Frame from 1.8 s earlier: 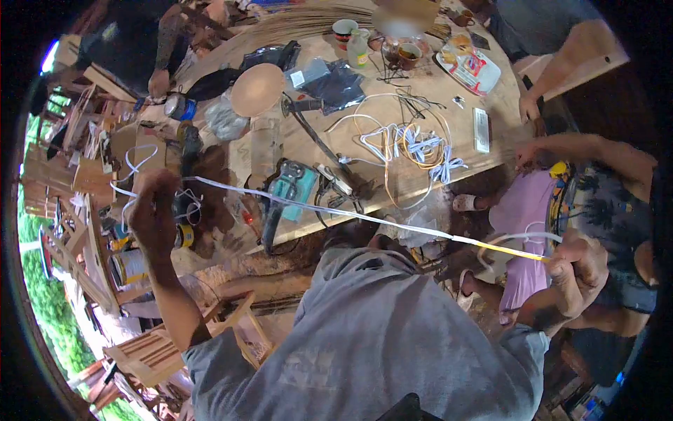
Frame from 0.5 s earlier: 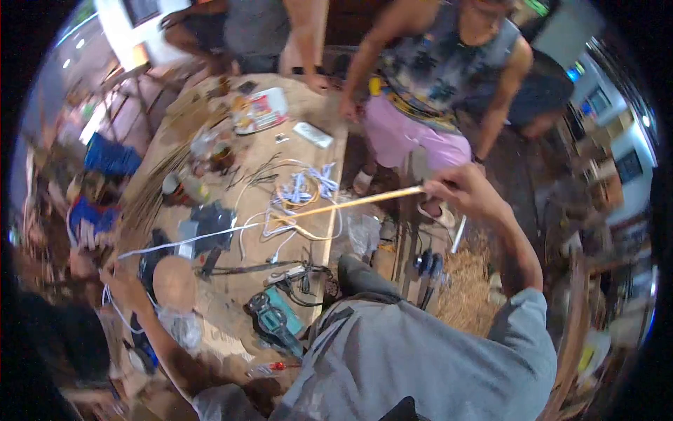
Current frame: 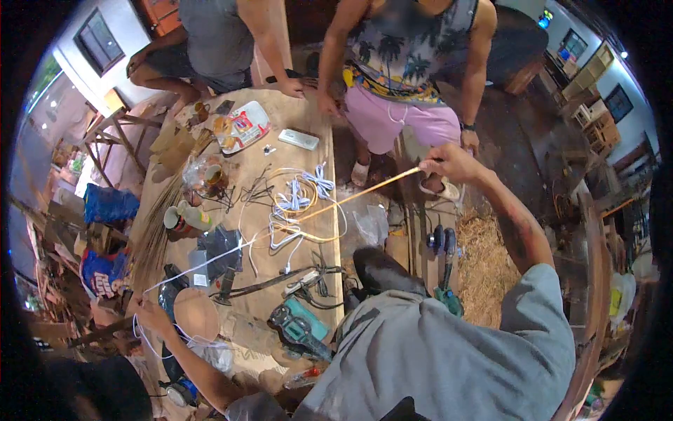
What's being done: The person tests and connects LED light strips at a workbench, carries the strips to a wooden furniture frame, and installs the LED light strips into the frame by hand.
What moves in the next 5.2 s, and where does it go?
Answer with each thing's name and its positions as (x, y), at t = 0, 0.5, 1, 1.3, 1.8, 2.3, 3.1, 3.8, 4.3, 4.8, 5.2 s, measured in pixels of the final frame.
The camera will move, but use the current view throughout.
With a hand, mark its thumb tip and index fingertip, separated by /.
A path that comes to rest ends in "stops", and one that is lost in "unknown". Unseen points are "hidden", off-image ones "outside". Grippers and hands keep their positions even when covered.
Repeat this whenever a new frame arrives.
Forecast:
LED light strip with white wire: (279, 228) (291, 248) (346, 241) (358, 233) (365, 214) (347, 210) (484, 242) (444, 241) (466, 226) (522, 259) (542, 234)
left hand: (143, 294)/(137, 292) (166, 325)/(163, 320) (173, 299)/(167, 291) (177, 258)/(173, 254) (197, 231)/(191, 228) (226, 211)/(223, 208) (334, 159)/(337, 141) (413, 208)/(392, 172) (402, 166)/(391, 160) (529, 222)/(524, 212) (559, 196)/(559, 185)
right hand: (423, 162)/(430, 164) (424, 169)/(428, 171) (465, 186)/(472, 190) (482, 195)/(487, 200) (491, 198)/(502, 204) (512, 206)/(517, 213) (540, 246)/(542, 252) (511, 288)/(513, 294) (526, 277)/(525, 277) (508, 308)/(509, 307) (531, 318)/(531, 319)

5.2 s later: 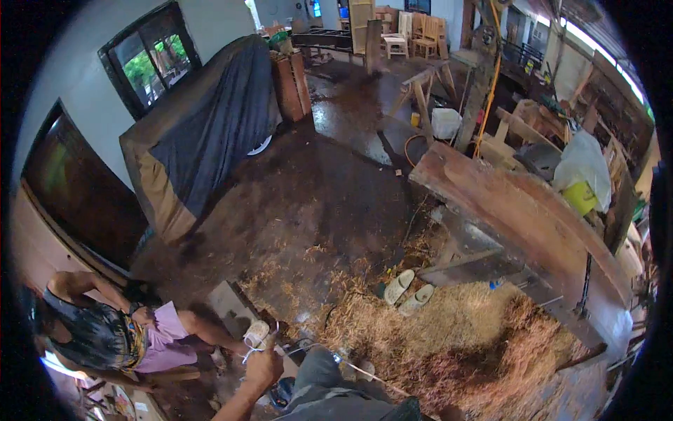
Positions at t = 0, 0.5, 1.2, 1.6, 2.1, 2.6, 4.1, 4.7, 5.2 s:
LED light strip with white wire: (342, 361) (351, 278) (315, 166) (319, 107) (329, 66) (341, 59) (323, 37) (355, 35) (353, 49)
left hand: (278, 354)/(271, 334) (326, 249)/(327, 241) (294, 133)/(299, 138) (296, 100)/(297, 103) (307, 59)/(306, 60) (326, 51)/(325, 53) (325, 26)/(326, 25) (349, 24)/(351, 24) (349, 33)/(351, 35)
right hand: (437, 406)/(443, 400) (381, 295)/(374, 289) (320, 110)/(319, 111) (333, 54)/(332, 51) (359, 29)/(361, 27) (368, 35)/(368, 35) (329, 25)/(331, 25) (349, 19)/(349, 21) (363, 40)/(366, 41)

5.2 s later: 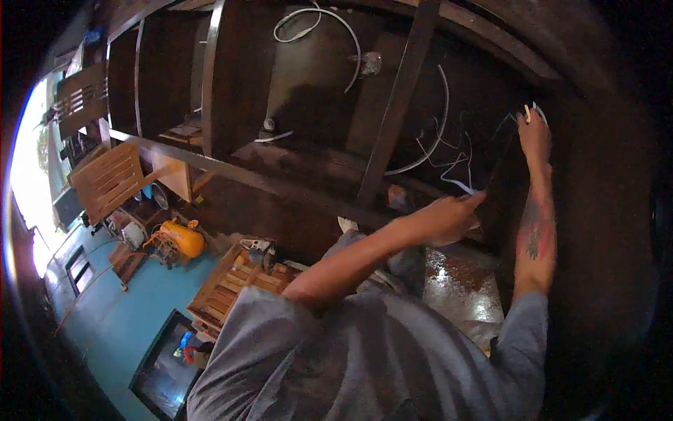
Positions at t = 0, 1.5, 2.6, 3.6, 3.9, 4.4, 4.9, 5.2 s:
LED light strip with white wire: (463, 168) (500, 105) stops
left hand: (473, 224)/(479, 187) (356, 164)/(359, 154) (328, 157)/(334, 156) (354, 154)/(353, 151) (349, 152)/(348, 150) (268, 204)/(264, 200) (280, 223)/(284, 217) (240, 200)/(243, 193)
right hand: (520, 111)/(528, 108) (425, 191)/(422, 175) (388, 168)/(387, 164) (396, 188)/(396, 184) (444, 195)/(444, 194) (444, 195)/(446, 175) (268, 204)/(277, 199) (259, 230)/(270, 232)

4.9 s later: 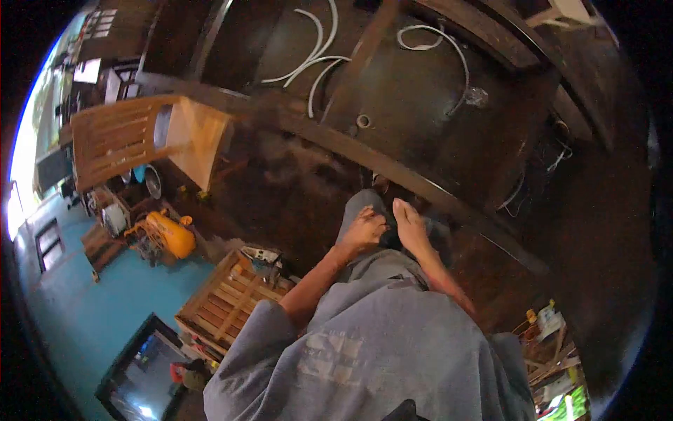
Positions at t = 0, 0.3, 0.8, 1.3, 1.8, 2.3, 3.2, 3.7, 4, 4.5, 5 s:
curved white plastic tube: (313, 93) (313, 93) (313, 93) (313, 93) (305, 80) (311, 100) (190, 155) outside outside (435, 27) (383, 65)
curved white plastic tube: (324, 59) (324, 59) (324, 59) (324, 59) (324, 59) (324, 59) (324, 59) (324, 59) (324, 59) (354, 59) (249, 1)
left hand: (381, 227)/(385, 221) (341, 193)/(340, 186) (339, 149)/(341, 149) (355, 140)/(362, 137) (366, 137)/(370, 138) (349, 139)/(352, 144) (195, 186)/(206, 188) (334, 22)/(345, 24) (334, 44)/(349, 50) (315, 79)/(311, 86) (211, 48)/(220, 55)
right hand: (397, 202)/(396, 199) (368, 231)/(371, 236) (356, 242)/(365, 243) (405, 106)/(409, 106) (370, 147)/(368, 147) (389, 142)/(386, 143) (502, 140)/(498, 139) (329, 62)/(345, 25) (337, 68)/(352, 61) (456, 120)/(466, 122) (411, 113)/(421, 116)

